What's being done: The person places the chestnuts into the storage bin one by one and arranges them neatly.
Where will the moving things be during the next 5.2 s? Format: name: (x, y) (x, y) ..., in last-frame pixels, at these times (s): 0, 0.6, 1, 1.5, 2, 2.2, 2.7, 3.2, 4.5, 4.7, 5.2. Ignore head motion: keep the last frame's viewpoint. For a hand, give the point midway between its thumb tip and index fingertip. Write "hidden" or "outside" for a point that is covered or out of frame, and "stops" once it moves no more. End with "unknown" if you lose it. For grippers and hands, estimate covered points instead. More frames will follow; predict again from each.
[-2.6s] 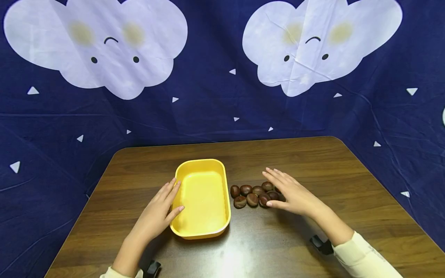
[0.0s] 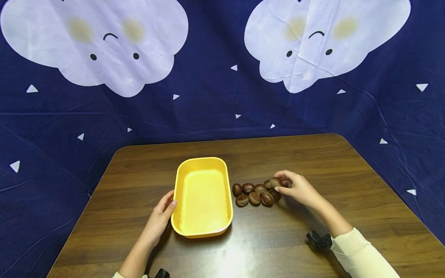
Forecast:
brown chestnut: (275, 183) (240, 176) (214, 186) (193, 208) (194, 217) (194, 219) stops
right hand: (275, 183) (240, 177) (213, 188) (193, 211) (194, 219) (195, 221) (193, 222) (187, 205) (263, 180) (270, 183) (277, 192)

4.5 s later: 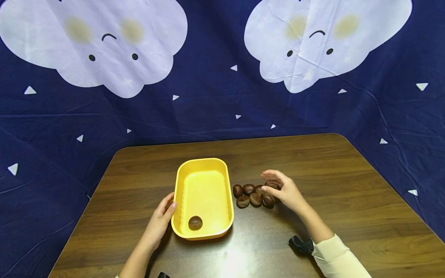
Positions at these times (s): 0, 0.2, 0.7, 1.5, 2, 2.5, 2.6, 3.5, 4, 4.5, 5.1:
brown chestnut: (276, 196) (276, 196) (276, 196) (276, 195) (277, 191) (273, 184) (271, 183) (241, 178) (222, 182) (202, 192) (192, 204)
right hand: (264, 181) (271, 184) (278, 193) (276, 196) (278, 191) (273, 184) (271, 183) (241, 178) (221, 183) (201, 193) (191, 206)

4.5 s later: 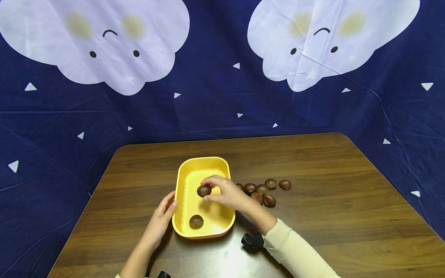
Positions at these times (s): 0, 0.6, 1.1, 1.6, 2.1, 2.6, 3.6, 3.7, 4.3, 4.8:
brown chestnut: (204, 191) (194, 203) (194, 210) stops
right hand: (203, 192) (193, 205) (194, 212) (195, 210) (192, 202) (195, 191) (242, 183) (247, 183) (267, 191) (269, 199)

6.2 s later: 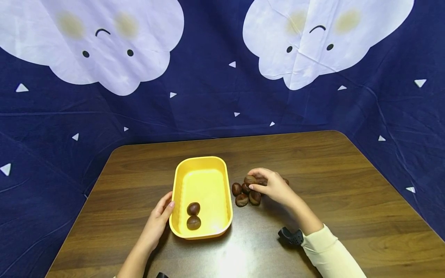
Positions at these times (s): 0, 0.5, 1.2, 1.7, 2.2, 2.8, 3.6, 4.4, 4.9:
brown chestnut: (250, 181) (224, 181) (196, 192) (192, 195) stops
right hand: (249, 181) (223, 180) (195, 194) (189, 195) (191, 197) (190, 193) (212, 174) (245, 187) (251, 195)

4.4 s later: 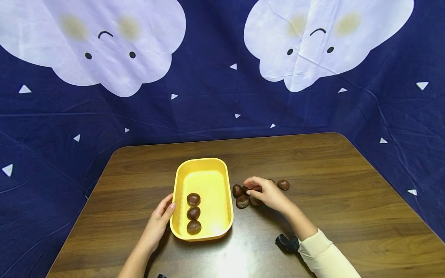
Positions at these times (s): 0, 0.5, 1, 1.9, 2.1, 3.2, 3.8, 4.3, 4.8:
brown chestnut: (255, 200) (255, 201) (254, 204) (252, 195) (250, 193) (206, 182) (197, 187) (198, 190) (195, 191)
right hand: (246, 189) (252, 196) (252, 202) (250, 194) (247, 191) (204, 179) (195, 185) stops

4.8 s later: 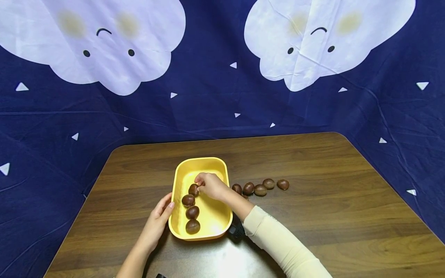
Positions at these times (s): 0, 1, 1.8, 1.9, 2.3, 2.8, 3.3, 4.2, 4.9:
brown chestnut: (241, 202) (241, 202) (241, 202) (241, 202) (241, 202) (241, 201) (241, 200) (226, 169) (201, 166)
right hand: (196, 187) (194, 180) (225, 179) (229, 182) (240, 193) (240, 202) (241, 200) (224, 170) (199, 168)

